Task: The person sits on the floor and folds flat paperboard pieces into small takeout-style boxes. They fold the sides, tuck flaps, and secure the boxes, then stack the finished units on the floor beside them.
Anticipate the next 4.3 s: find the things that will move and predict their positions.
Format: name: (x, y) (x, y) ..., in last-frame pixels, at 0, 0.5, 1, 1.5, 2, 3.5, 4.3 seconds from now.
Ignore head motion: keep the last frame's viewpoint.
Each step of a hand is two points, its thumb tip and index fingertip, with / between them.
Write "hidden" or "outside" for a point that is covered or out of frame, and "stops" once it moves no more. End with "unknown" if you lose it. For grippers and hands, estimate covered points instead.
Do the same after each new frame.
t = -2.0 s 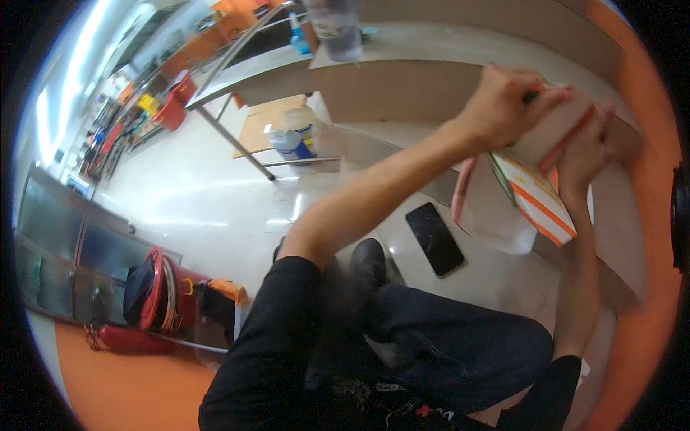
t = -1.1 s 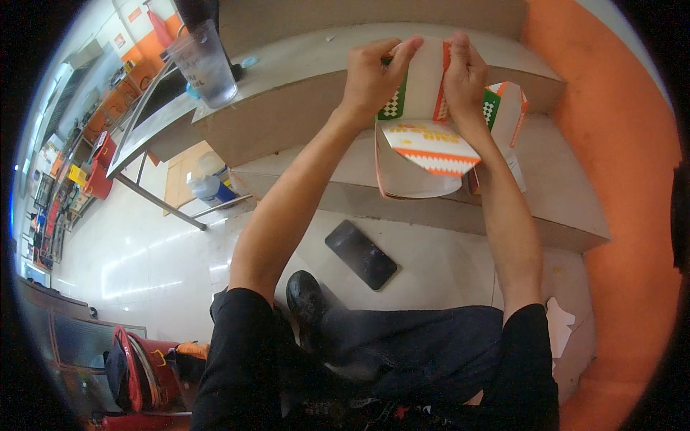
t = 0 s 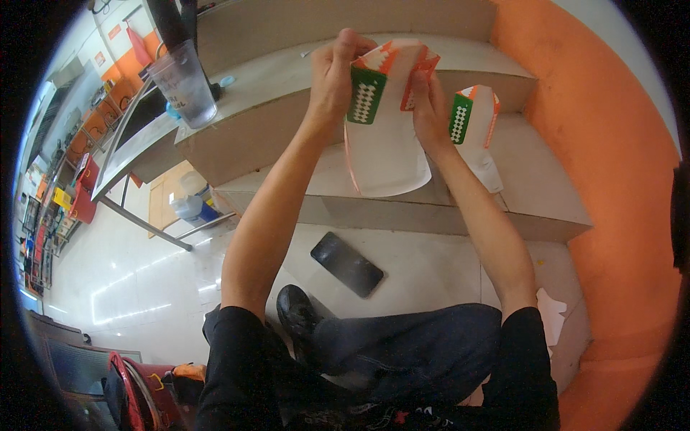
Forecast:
stack of nested takeout boxes: (388, 121) (369, 129) (376, 128) (356, 111) (361, 125) (359, 127) (368, 146)
folded orange and green takeout box: (475, 135) (475, 135) (475, 135) (473, 133) (456, 102) (357, 120) hidden
left hand: (351, 33)/(374, 54) (347, 55)/(354, 81) (345, 70)/(353, 92) (333, 73)/(325, 79) (339, 90)/(320, 86) (338, 76)/(324, 47) (350, 72)/(341, 81)
right hand: (420, 72)/(408, 68) (394, 82)/(398, 89) (395, 77)/(401, 82) (443, 165)/(466, 158) (448, 148)/(454, 144) (338, 162)/(357, 169) (385, 60)/(372, 74)

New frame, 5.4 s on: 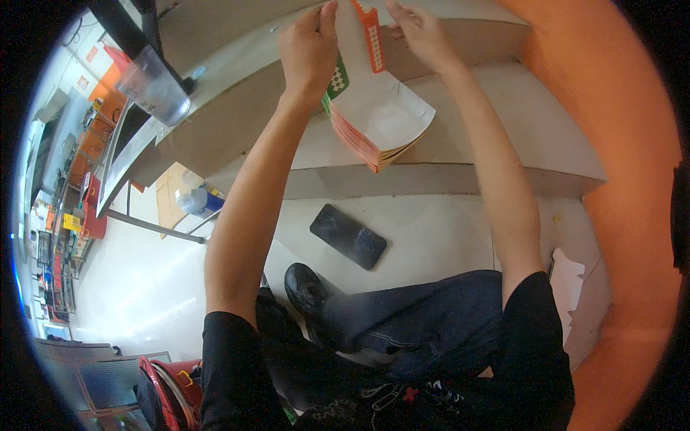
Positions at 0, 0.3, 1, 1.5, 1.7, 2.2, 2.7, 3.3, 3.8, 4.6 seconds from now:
pile of flat paperboard blanks: (566, 289) (566, 289) (566, 289) (545, 311) (543, 312) (549, 299) (557, 308) (559, 324) (529, 312) (525, 310)
printed paperboard box blank: hidden hidden hidden hidden hidden hidden hidden hidden (537, 301) (605, 316)
left hand: (336, 4)/(326, 7) (342, 9)/(334, 17) (299, 190)/(298, 183) (310, 190)/(310, 187) (297, 187)/(298, 184) (297, 190)/(296, 188) (289, 186)/(288, 183) (289, 188)/(287, 188) (499, 370)/(499, 344) (508, 325)/(501, 294)
right hand: (388, 6)/(386, 20) (394, 95)/(402, 73) (422, 137)/(429, 104) (516, 320)/(534, 307) (518, 318)/(531, 308) (548, 309)/(554, 302) (568, 316)/(569, 314) (571, 325)/(576, 320) (532, 321)/(543, 311) (605, 340)/(625, 327)

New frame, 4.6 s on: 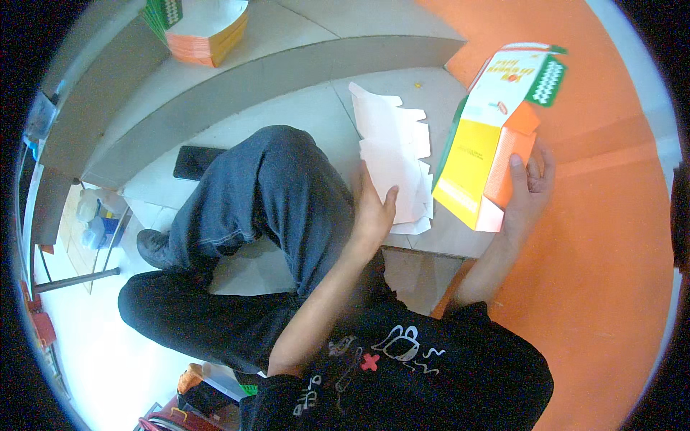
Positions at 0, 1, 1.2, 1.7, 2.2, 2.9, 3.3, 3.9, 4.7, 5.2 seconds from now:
pile of flat paperboard blanks: (395, 156) (353, 205) stops
printed paperboard box blank: (498, 135) (52, 209) (70, 180) (74, 158) (66, 238) (84, 240) (69, 221) (47, 240) (78, 246) (85, 240)
left hand: (393, 186)/(368, 159) (74, 239)/(77, 218) (84, 232)/(82, 223) (128, 205)/(121, 192) (90, 224)/(95, 215) (109, 204)/(108, 192) (108, 212)/(98, 201) (138, 268)/(108, 257) (133, 266)/(133, 255) (146, 260)/(143, 253)
right hand: (512, 155)/(533, 141) (65, 197)/(83, 196) (85, 214)/(95, 201) (110, 198)/(111, 184) (118, 211)/(100, 198) (117, 208)/(107, 195) (117, 220)/(104, 207) (122, 250)/(112, 237) (124, 254)/(114, 241) (130, 253)/(123, 237)

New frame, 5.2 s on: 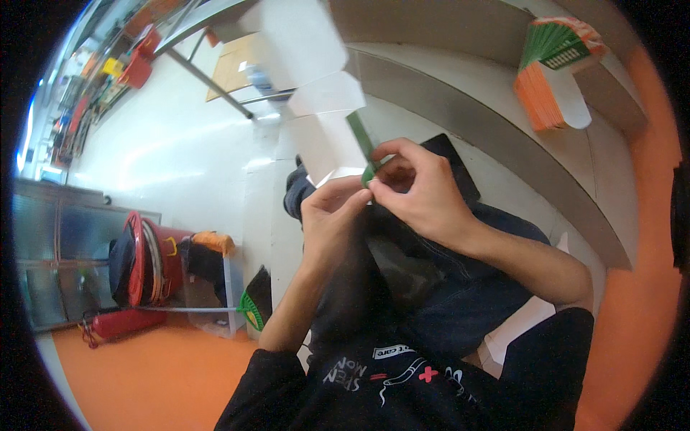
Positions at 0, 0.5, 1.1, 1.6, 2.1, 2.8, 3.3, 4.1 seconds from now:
printed paperboard box blank: (321, 102) (313, 95) (319, 128) (303, 114) (280, 143) (402, 200) (425, 208) (421, 139)
left hand: (365, 193)/(363, 182) (364, 196)/(362, 183) (364, 183)/(361, 168) (363, 173)/(358, 151) (361, 172)/(353, 154) (402, 98)/(401, 84) (412, 96)/(418, 98) (421, 89)/(423, 82)
right hand: (374, 183)/(376, 159) (376, 187)/(379, 169) (372, 184)/(373, 175) (374, 181)/(377, 164) (370, 182)/(376, 158) (392, 145)/(419, 88) (417, 158)/(422, 82) (465, 87)/(465, 83)

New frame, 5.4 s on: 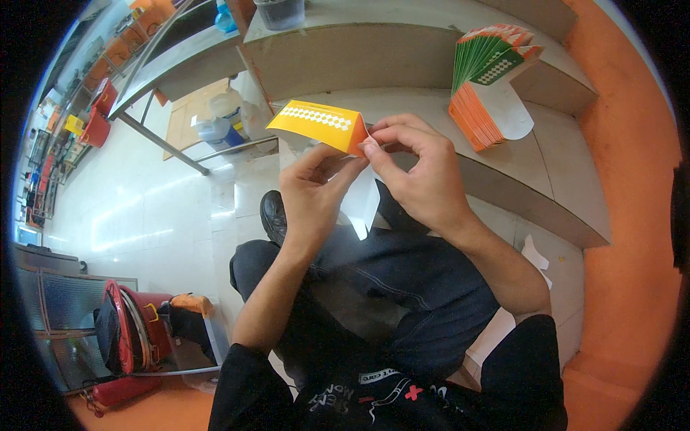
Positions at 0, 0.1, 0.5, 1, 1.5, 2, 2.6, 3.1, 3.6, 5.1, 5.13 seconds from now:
printed paperboard box blank: (340, 149) (339, 150) (341, 139) (341, 146) (344, 140) (341, 145) (327, 148) (342, 146) (372, 154) (328, 191) (326, 191)
left hand: (360, 162)/(356, 147) (361, 164)/(357, 148) (359, 165)/(357, 146) (327, 151)/(329, 143) (342, 156)/(339, 142) (354, 164)/(348, 147) (359, 159)/(349, 139) (346, 154)/(346, 133) (386, 182)/(372, 127) (353, 157)/(353, 145) (352, 155)/(352, 144)
right hand: (372, 146)/(372, 139) (372, 150)/(374, 144) (376, 151)/(379, 140) (368, 154)/(366, 143) (359, 153)/(363, 139) (368, 152)/(371, 143) (364, 157)/(364, 146) (360, 162)/(370, 152) (372, 131)/(392, 108) (371, 148)/(356, 119) (370, 150)/(355, 120)

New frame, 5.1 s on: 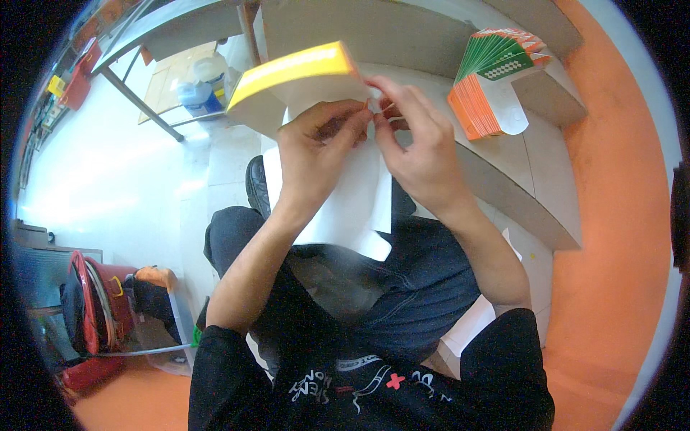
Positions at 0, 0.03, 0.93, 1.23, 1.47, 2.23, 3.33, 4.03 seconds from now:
printed paperboard box blank: (329, 151) (327, 151) (326, 99) (330, 92) (322, 86) (284, 130) (272, 227) (261, 251)
left hand: (360, 119)/(361, 108) (359, 117)/(359, 107) (341, 123)/(341, 114) (336, 125)/(332, 119) (331, 122)/(328, 118) (299, 168)/(294, 151) (281, 232)/(276, 213) (288, 257)/(283, 241)
right hand: (382, 112)/(374, 80) (380, 114)/(372, 81) (361, 131)/(366, 98) (360, 133)/(367, 100) (356, 143)/(366, 107) (330, 171)/(338, 136) (305, 220)/(295, 196) (289, 246)/(258, 196)

